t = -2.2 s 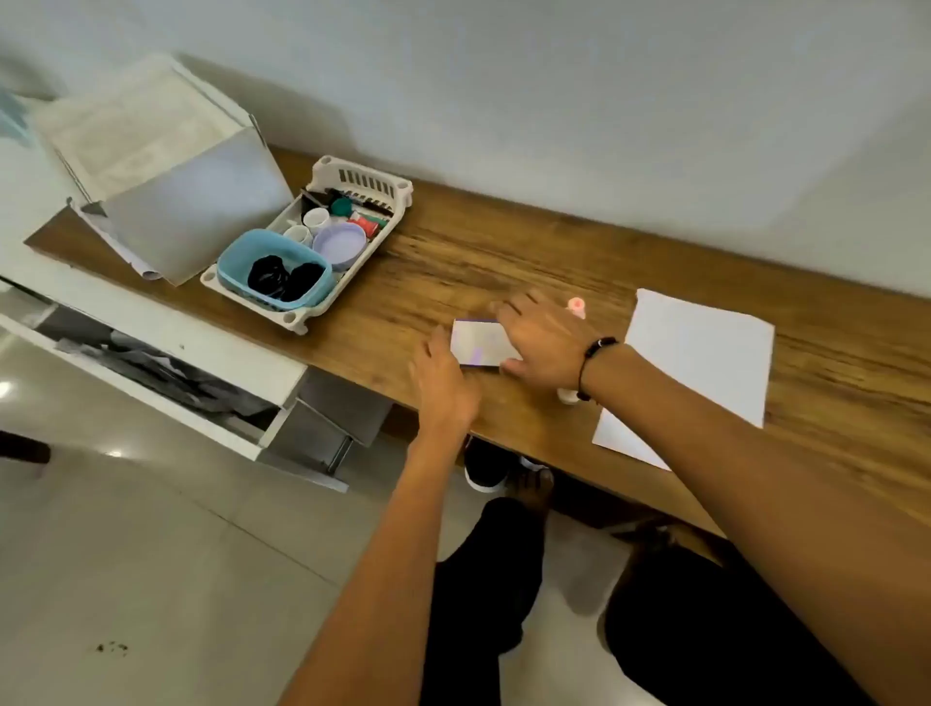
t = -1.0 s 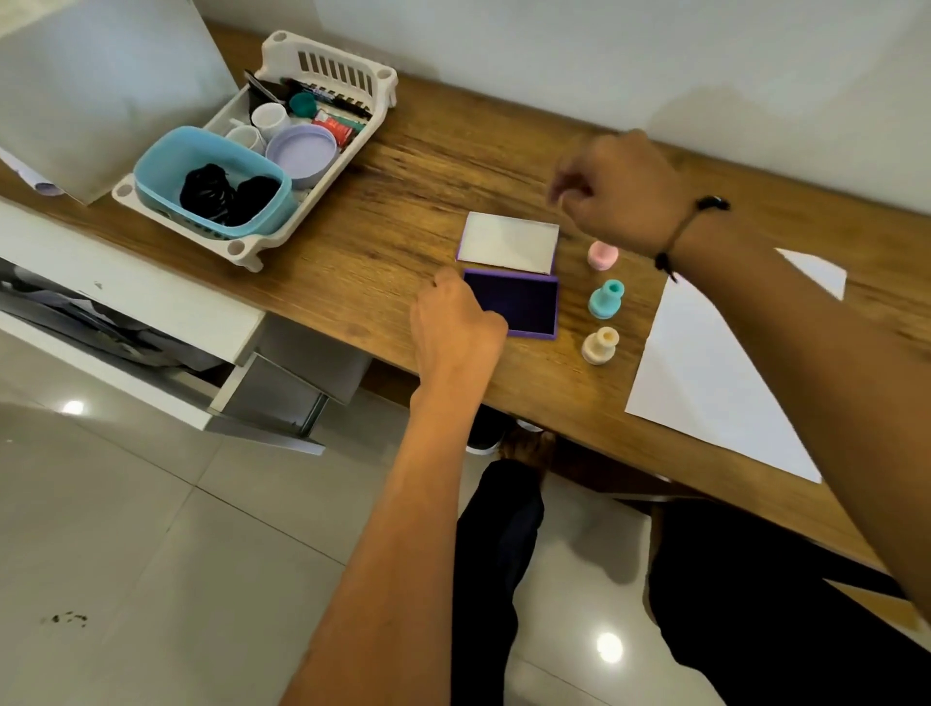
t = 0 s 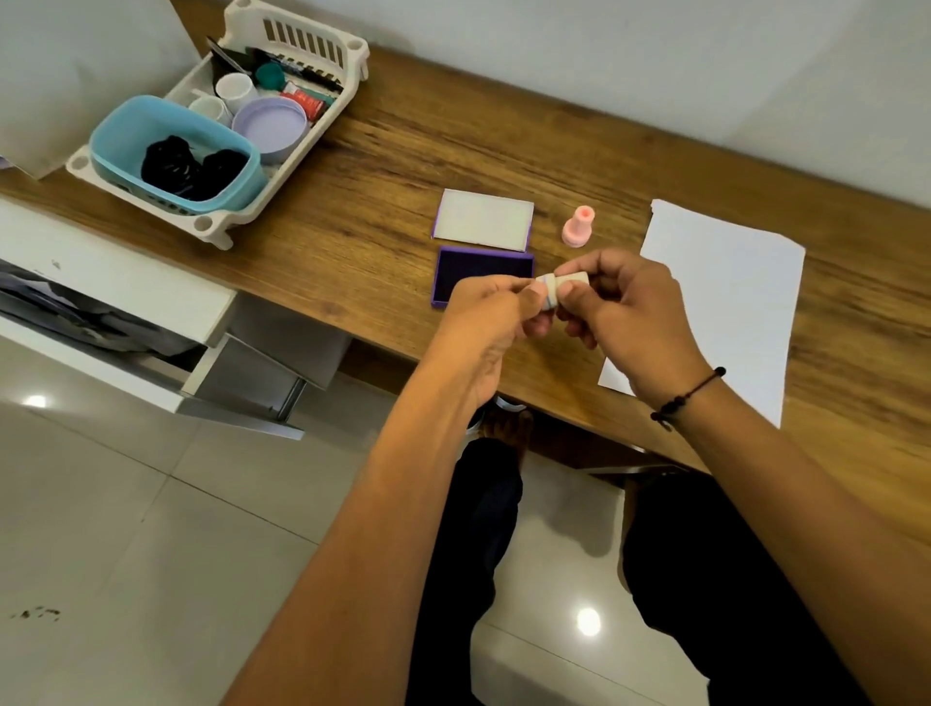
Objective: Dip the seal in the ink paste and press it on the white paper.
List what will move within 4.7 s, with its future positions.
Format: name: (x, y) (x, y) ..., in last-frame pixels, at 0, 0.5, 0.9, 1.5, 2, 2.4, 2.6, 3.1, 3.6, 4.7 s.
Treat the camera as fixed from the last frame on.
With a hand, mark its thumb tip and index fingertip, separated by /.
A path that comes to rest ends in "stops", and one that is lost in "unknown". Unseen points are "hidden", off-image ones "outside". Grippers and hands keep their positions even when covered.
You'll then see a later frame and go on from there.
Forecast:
cream stamp: (564, 287) (564, 270) (498, 253) (490, 271) hidden hidden hidden (559, 237) (705, 206) (660, 214)
cream stamp cap: (544, 291) (513, 299) hidden hidden hidden hidden hidden hidden hidden hidden
left hand: (540, 292)/(552, 291) (512, 306)/(530, 300) (457, 255)/(466, 252) (482, 314)/(454, 236) (483, 313)/(458, 236) (484, 314)/(461, 242) (479, 312)/(460, 244) (505, 263)/(468, 203) (710, 318)/(699, 231) (698, 324)/(674, 246)
right hand: (559, 278)/(552, 271) (563, 270)/(556, 253) (497, 245)/(491, 232) (485, 262)/(485, 251) (474, 285)/(476, 247) (473, 285)/(475, 247) (466, 296)/(471, 250) (567, 231)/(558, 220) (709, 205)/(701, 203) (676, 208)/(667, 200)

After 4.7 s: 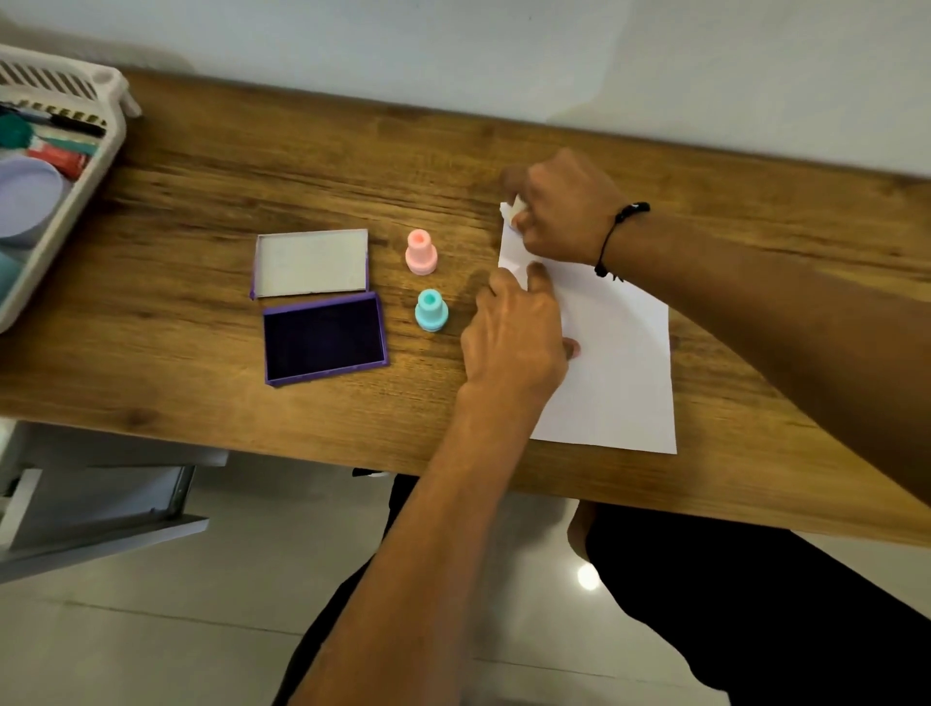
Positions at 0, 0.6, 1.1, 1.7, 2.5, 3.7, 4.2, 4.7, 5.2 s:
cream stamp: (515, 214) (606, 169) (596, 235) (311, 317) hidden (302, 302) (596, 185) (553, 208) (553, 213)
left hand: (573, 334)/(531, 251) (553, 329)/(541, 268) (546, 307)/(533, 287) (282, 354)/(242, 306) (329, 374)/(278, 302) (330, 379)/(271, 305) (594, 333)/(562, 257) (576, 342)/(535, 266) (578, 342)/(537, 258)
right hand: (526, 207)/(518, 197) (594, 166)/(602, 168) (585, 228)/(588, 225) (301, 312)/(304, 300) (303, 345)/(300, 314) (286, 297)/(300, 280) (589, 183)/(582, 183) (552, 202)/(541, 196) (549, 206)/(541, 197)

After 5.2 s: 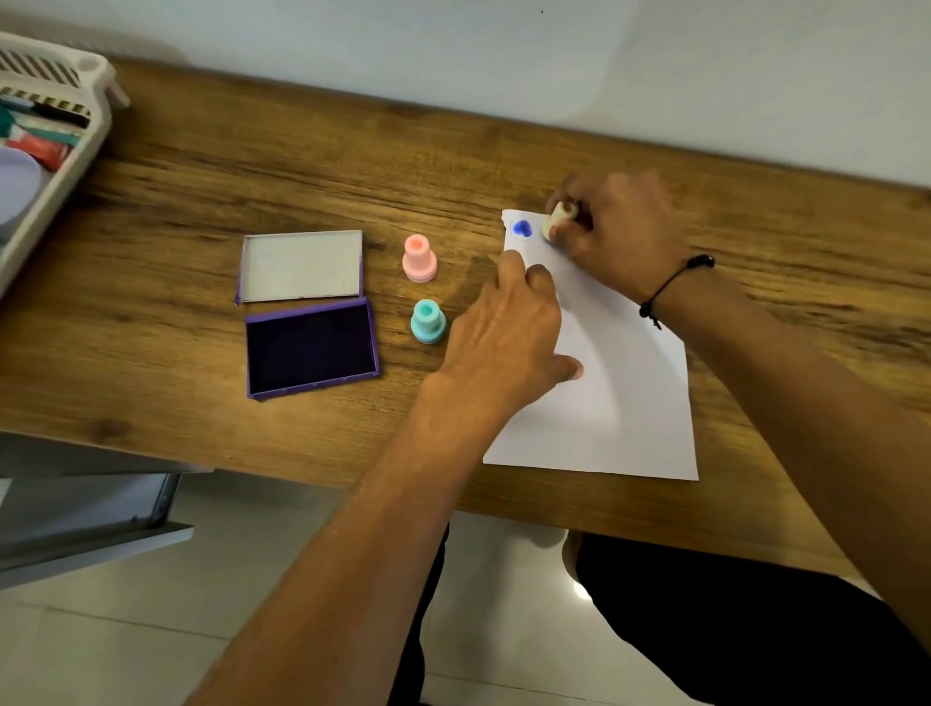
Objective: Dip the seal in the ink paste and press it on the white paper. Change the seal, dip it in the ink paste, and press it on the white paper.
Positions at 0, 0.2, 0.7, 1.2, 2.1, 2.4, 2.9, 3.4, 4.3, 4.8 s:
cream stamp: (560, 220) (558, 222) (551, 231) (548, 231) (676, 231) (623, 258) (552, 277) (501, 352) (435, 407) (435, 407)
teal stamp: (428, 320) (428, 320) (428, 320) (428, 320) (428, 320) (428, 320) (428, 320) (428, 320) (431, 315) (345, 309)
cream stamp cap: hidden hidden hidden hidden (543, 299) (547, 292) (519, 296) (462, 370) hidden hidden
left hand: (583, 359)/(542, 268) (583, 359)/(542, 271) (583, 357)/(543, 274) (582, 360)/(544, 276) (563, 304)/(543, 246) (601, 300)/(566, 270) (527, 316)/(547, 265) (453, 351)/(487, 368) (348, 353)/(372, 349) (309, 316)/(332, 332)
right hand: (556, 212)/(548, 203) (558, 217)/(549, 204) (565, 225)/(560, 217) (563, 225)/(551, 213) (656, 226)/(678, 224) (607, 265)/(607, 251) (532, 283)/(536, 274) (469, 363)/(466, 354) (403, 321)/(416, 288) (327, 303)/(319, 306)

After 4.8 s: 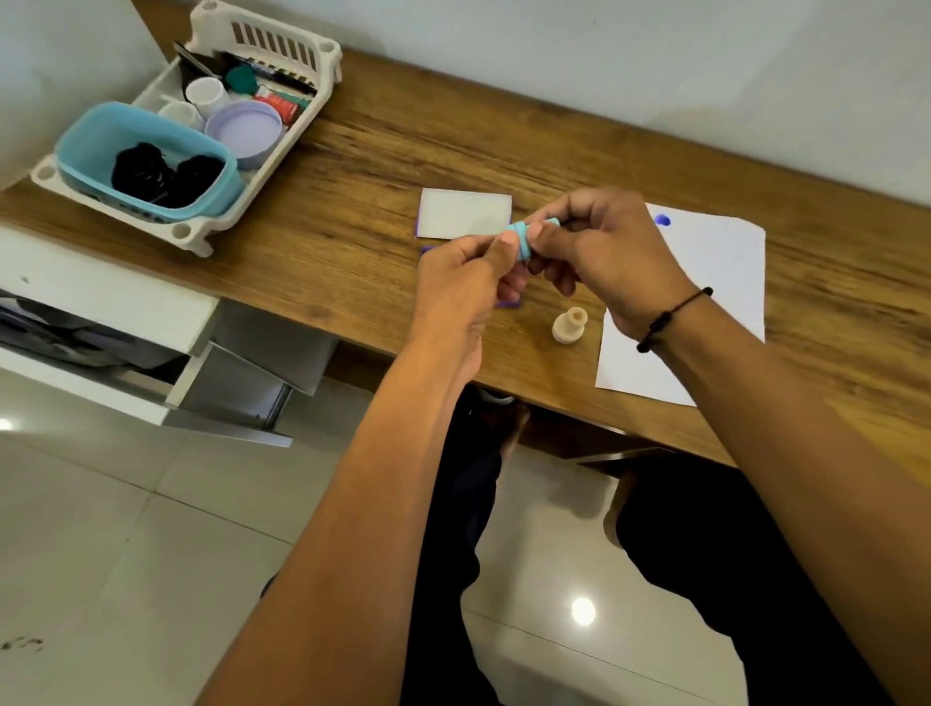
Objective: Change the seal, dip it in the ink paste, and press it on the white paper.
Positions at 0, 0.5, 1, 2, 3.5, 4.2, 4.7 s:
teal stamp: (532, 236) (471, 264) (458, 279) (460, 285) (463, 276) (732, 199) (708, 212)
teal stamp cap: (516, 242) (411, 224) (413, 244) (410, 243) (408, 240) (737, 219) (723, 268)
left hand: (511, 235)/(528, 247) (411, 228)/(432, 235) (410, 246)/(425, 251) (407, 246)/(420, 257) (413, 242)/(419, 251) (742, 210)/(723, 214) (735, 269)/(708, 255)
right hand: (526, 228)/(520, 229) (470, 257)/(466, 242) (456, 271)/(453, 256) (450, 280)/(429, 255) (453, 277)/(449, 251) (723, 201)/(719, 192) (699, 209)/(692, 198)

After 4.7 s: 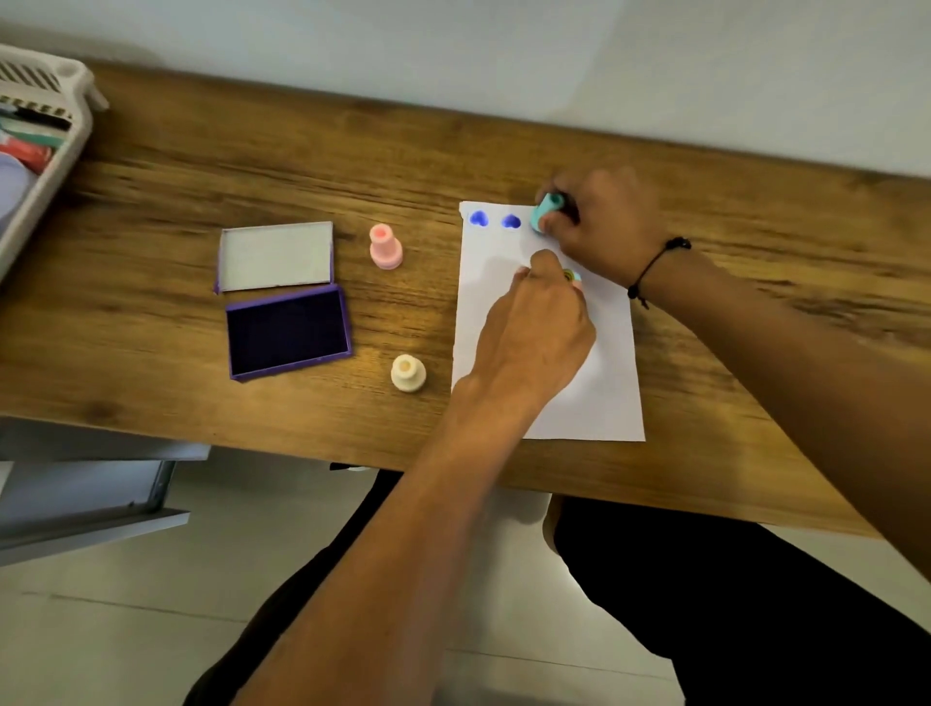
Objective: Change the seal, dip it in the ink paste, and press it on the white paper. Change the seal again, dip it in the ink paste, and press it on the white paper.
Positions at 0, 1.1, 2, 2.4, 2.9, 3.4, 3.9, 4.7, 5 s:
teal stamp: (547, 211) (539, 211) (599, 156) (498, 242) (394, 260) (405, 308) stops
pink stamp: (386, 246) (386, 246) (386, 246) (386, 246) (386, 246) (386, 246) (324, 231) (281, 316) (277, 330)
teal stamp cap: (573, 275) (569, 276) (538, 249) (459, 273) (372, 274) hidden hidden hidden hidden
pink stamp cap: hidden hidden hidden hidden hidden hidden (310, 243) (152, 302) hidden
left hand: (582, 276)/(558, 261) (577, 273)/(555, 257) (536, 246)/(545, 249) (452, 267)/(480, 270) (365, 257)/(393, 284) (312, 264)/(336, 283) (294, 258)/(298, 258) (177, 311)/(179, 312) (197, 332)/(218, 315)
right hand: (544, 205)/(540, 192) (551, 212)/(546, 211) (580, 159)/(586, 156) (490, 241)/(476, 243) (376, 250)/(372, 258) (374, 272)/(402, 247) (319, 219)/(313, 227) (264, 303)/(270, 293) (262, 321)/(269, 301)

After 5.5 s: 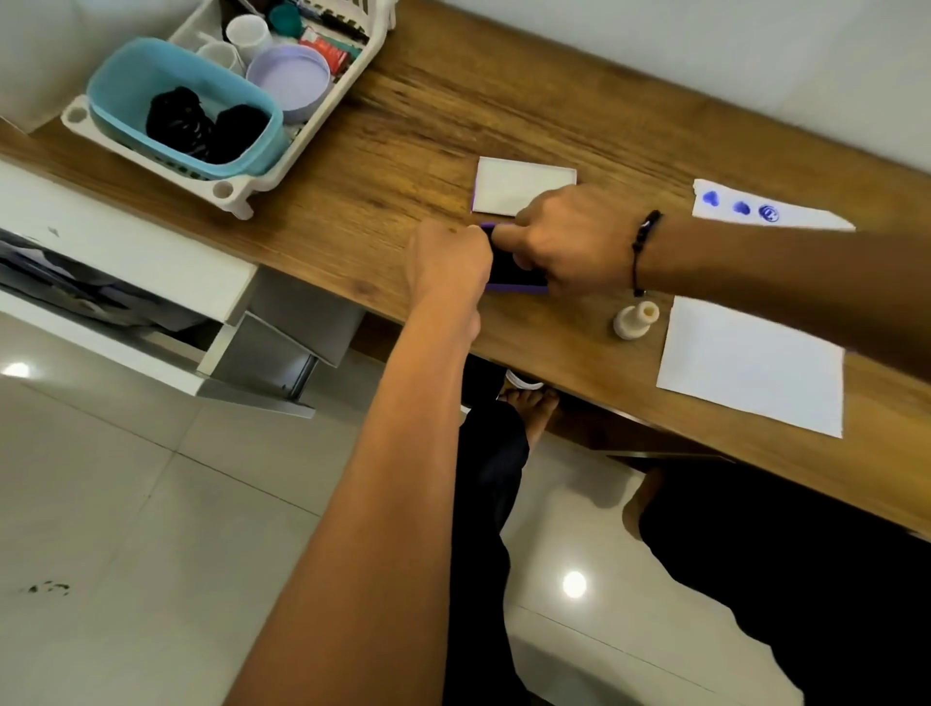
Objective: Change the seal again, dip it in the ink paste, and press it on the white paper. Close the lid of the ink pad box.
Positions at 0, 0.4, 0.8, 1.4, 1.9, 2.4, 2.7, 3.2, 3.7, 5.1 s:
pink stamp: (574, 223) (628, 191) (694, 154) (825, 209) (806, 211) (801, 213) (809, 209) outside (906, 214) (646, 206)
pink stamp cap: hidden hidden (556, 150) (832, 305) (825, 292) (824, 294) (831, 297) (832, 235) (852, 220) hidden
left hand: (475, 238)/(480, 233) (485, 233)/(484, 227) (557, 145)/(569, 165) (841, 300)/(824, 274) (838, 285)/(816, 263) (836, 292)/(813, 265) (848, 290)/(823, 272) (838, 230)/(834, 239) (846, 211)/(877, 229) (464, 183)/(482, 185)
right hand: (526, 261)/(505, 235) (501, 251)/(506, 223) (679, 142)/(684, 147) (832, 198)/(817, 194) (820, 199)/(802, 195) (819, 205)/(808, 204) (826, 203)/(805, 204) outside (884, 215)/(888, 204) (591, 134)/(598, 153)

